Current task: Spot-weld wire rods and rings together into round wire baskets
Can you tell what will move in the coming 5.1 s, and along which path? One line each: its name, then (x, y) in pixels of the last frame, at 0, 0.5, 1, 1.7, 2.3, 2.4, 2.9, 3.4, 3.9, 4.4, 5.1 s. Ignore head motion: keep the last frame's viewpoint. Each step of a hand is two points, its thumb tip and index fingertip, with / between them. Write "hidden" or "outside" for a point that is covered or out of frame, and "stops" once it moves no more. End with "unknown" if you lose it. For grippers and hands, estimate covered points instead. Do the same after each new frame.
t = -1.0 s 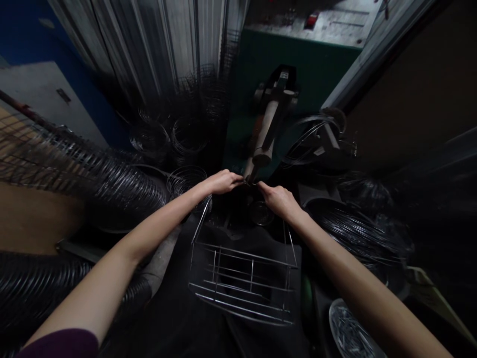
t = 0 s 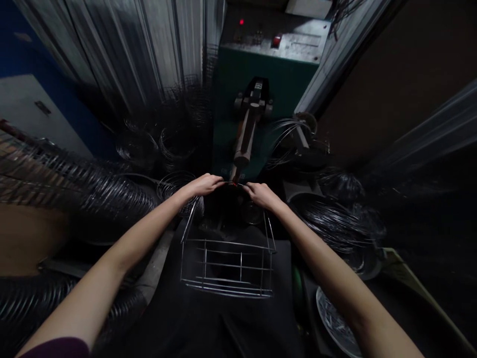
round wire basket with arched handle: (227, 255) (237, 259) (241, 259) (232, 254) (223, 241) (217, 234) (235, 220) (224, 207) (217, 200) stops
small metal wire piece: hidden hidden hidden hidden hidden hidden hidden (256, 214) (237, 195) (236, 191) (237, 190)
left hand: (225, 184)/(222, 189) (223, 185)/(220, 192) (223, 185)/(221, 191) (225, 186)/(224, 191) (187, 243)/(198, 249) (188, 230)/(192, 237) (208, 208)/(207, 222) (198, 200)/(200, 215) (194, 196)/(196, 211) (196, 191)/(197, 206) (197, 188)/(198, 202)
right hand: (244, 188)/(245, 194) (248, 190)/(249, 198) (248, 189)/(250, 195) (255, 200)/(255, 208) (277, 215)/(270, 210) (291, 239)/(288, 228) (336, 315)/(339, 318) (258, 216)/(257, 216) (237, 195)/(240, 198) (235, 192)/(240, 194) (240, 190)/(242, 193)

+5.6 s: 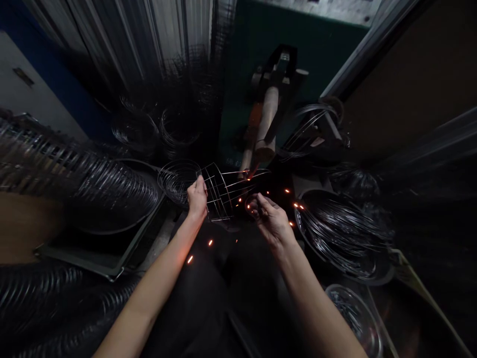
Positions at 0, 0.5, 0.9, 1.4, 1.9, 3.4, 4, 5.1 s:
round wire basket with arched handle: (225, 192) (222, 210) (223, 220) (232, 224) (227, 206) (220, 196) (218, 199) (215, 192)
left hand: (201, 174)/(203, 190) (219, 238)/(216, 239) (191, 205)/(199, 216) (208, 206)/(207, 218) (202, 197)/(199, 214) (194, 184)/(194, 201) (193, 184)/(193, 199) (190, 178)/(188, 196)
right hand: (254, 195)/(255, 198) (234, 201)/(234, 206) (238, 253)/(230, 250) (335, 316)/(341, 315) (357, 322)/(351, 315) (248, 186)/(253, 189) (254, 191)/(255, 194) (268, 210)/(267, 211)

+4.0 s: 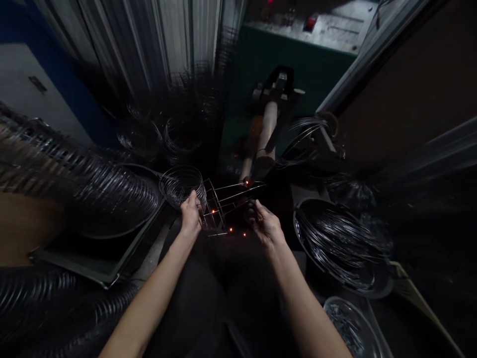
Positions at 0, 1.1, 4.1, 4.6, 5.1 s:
right hand: (254, 198)/(255, 201) (267, 217)/(266, 217) (270, 267)/(271, 258) (345, 244)/(349, 240) (353, 251)/(348, 248)

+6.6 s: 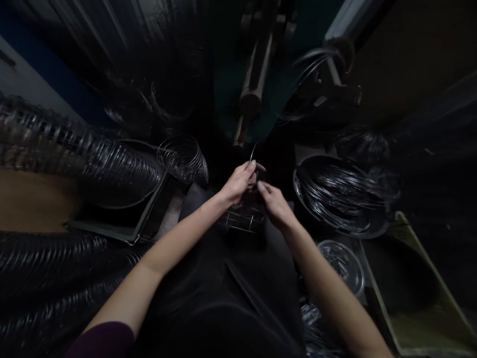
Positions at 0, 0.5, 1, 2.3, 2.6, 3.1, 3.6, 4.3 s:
round wire basket: (245, 214) (239, 214) (238, 177) (234, 160) (239, 159) (234, 162) stops
curved wire rod: (253, 159) (247, 172) (251, 142) (245, 143) hidden hidden hidden hidden
curved wire rod: hidden hidden hidden hidden hidden hidden (333, 197) (276, 180)
left hand: (257, 161)/(262, 172) (235, 217)/(233, 189) (230, 183)/(232, 165) (230, 159)/(223, 137) (228, 157)/(222, 136) (209, 170)/(188, 146) (224, 202)/(223, 195) (285, 179)/(289, 190)
right hand: (262, 166)/(254, 172) (238, 183)/(241, 187) (244, 142)/(246, 145) (237, 123)/(245, 129) (237, 122)/(241, 127) (329, 193)/(329, 191) (331, 194)/(332, 195) (263, 230)/(258, 230)

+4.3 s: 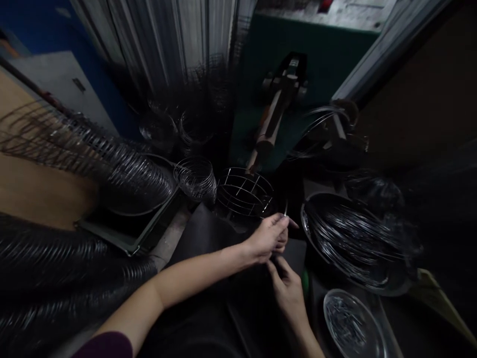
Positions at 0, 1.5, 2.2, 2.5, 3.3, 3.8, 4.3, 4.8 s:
round wire basket: (245, 193) (243, 189) (242, 186) (243, 188) (243, 243) (237, 246) (241, 249) (239, 245)
curved wire rod: (285, 215) (259, 167) (259, 169) hidden hidden hidden hidden hidden
left hand: (294, 215)/(297, 226) (230, 181)/(234, 167) (229, 178)/(233, 165) (229, 178)/(233, 165) (220, 265)/(237, 247) (246, 241)/(252, 233) (262, 216)/(260, 222) (263, 219)/(259, 221)
right hand: (267, 263)/(261, 263) (262, 150)/(263, 157) (258, 153)/(261, 157) (260, 152)/(262, 158) (266, 202)/(269, 206) (266, 202)/(260, 200) (258, 200)/(251, 187) (240, 244)/(238, 245)

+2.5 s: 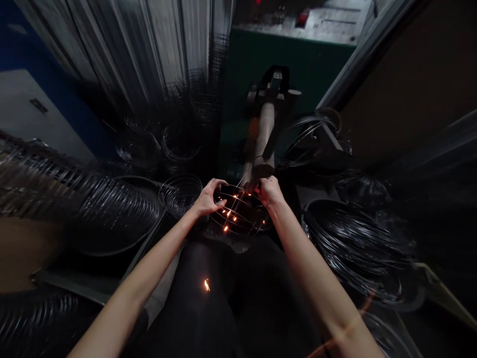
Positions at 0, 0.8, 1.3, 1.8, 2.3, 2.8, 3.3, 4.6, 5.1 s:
round wire basket: (240, 209) (250, 280) (246, 295) (250, 291) (246, 287) (244, 286) (243, 281) (255, 213) (252, 211)
left hand: (224, 201)/(227, 186) (227, 318)/(244, 292) (266, 314)/(267, 287) (275, 257)/(270, 260) (274, 258)/(268, 256) (264, 249)/(265, 249) (231, 292)/(238, 266) (242, 214)/(239, 197) (242, 207)/(240, 189)
right hand: (255, 170)/(258, 176) (273, 233)/(276, 234) (273, 231)/(265, 228) (261, 225)/(251, 211) (249, 292)/(247, 291) (243, 298)/(236, 297) (242, 265)/(246, 261) (254, 183)/(258, 184) (252, 178)/(259, 182)

